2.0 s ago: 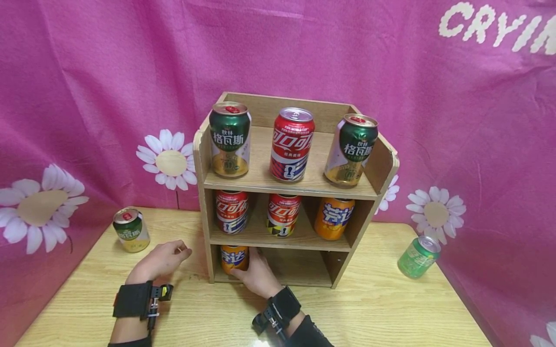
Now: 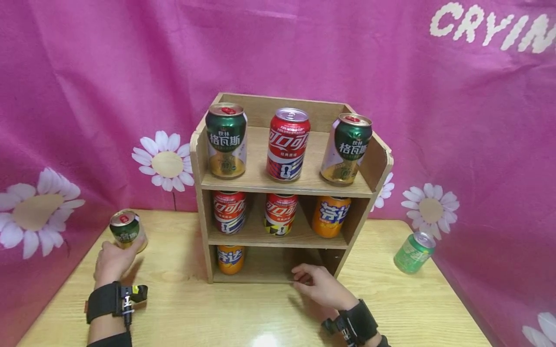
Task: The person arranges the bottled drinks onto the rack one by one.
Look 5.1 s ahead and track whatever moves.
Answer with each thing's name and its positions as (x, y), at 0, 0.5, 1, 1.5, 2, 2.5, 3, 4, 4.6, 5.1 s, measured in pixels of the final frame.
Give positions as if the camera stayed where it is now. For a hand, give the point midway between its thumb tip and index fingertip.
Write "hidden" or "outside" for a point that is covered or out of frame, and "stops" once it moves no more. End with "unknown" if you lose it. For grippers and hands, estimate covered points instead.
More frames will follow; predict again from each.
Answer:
green and gold kvass can: (128, 230) (129, 230) (130, 231) (132, 231) (131, 231) (141, 236) (153, 224) (167, 231) (217, 246) (264, 268)
left hand: (137, 237) (137, 220) (140, 221) (144, 222) (143, 223) (153, 225) (166, 214) (185, 219) (232, 235) (275, 266)

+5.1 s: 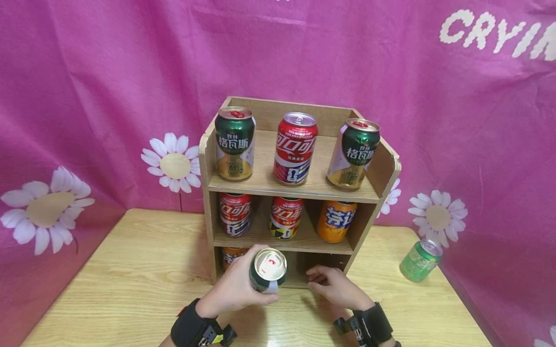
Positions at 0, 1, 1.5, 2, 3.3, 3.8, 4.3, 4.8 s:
green and gold kvass can: (268, 271) (281, 276) (279, 269) (277, 264) stops
left hand: (280, 269) (290, 271) (287, 258) (285, 254) stops

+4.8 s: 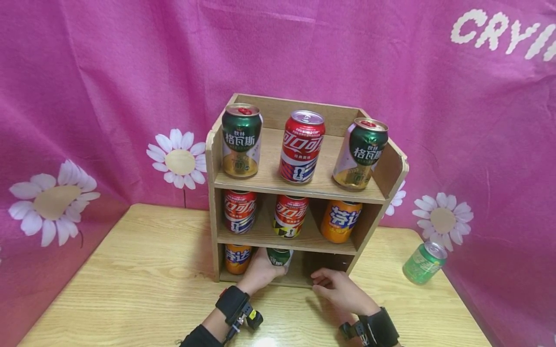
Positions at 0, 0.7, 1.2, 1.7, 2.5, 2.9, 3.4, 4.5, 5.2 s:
right hand: (313, 278) (314, 278) (313, 278) (313, 279) (313, 278) (313, 278) (313, 278) (314, 278) (321, 293)

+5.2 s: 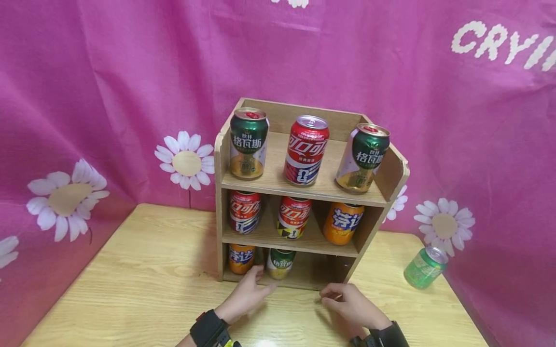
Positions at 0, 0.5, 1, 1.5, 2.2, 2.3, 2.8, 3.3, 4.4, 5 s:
light green Sprite can: (426, 268) (426, 268) (426, 268) (426, 265) (419, 266) (416, 264) (401, 269) (388, 277) (337, 283) (322, 278)
left hand: (274, 273) (232, 280) (211, 254) (215, 242) stops
right hand: (323, 294) (373, 276) unknown

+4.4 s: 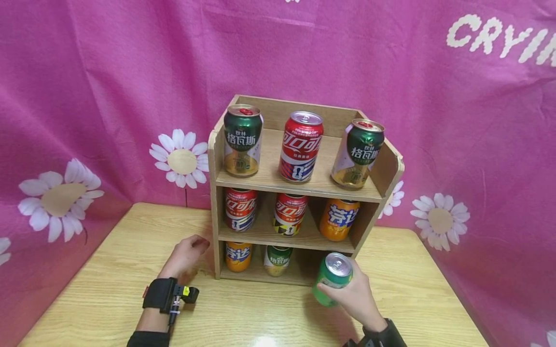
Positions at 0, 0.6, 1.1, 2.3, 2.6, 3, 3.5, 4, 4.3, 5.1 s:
light green Sprite can: (333, 280) (319, 275) (318, 268) (315, 264) stops
right hand: (327, 267) (316, 263) (319, 250) (317, 245) (317, 246) (317, 244) (315, 246) stops

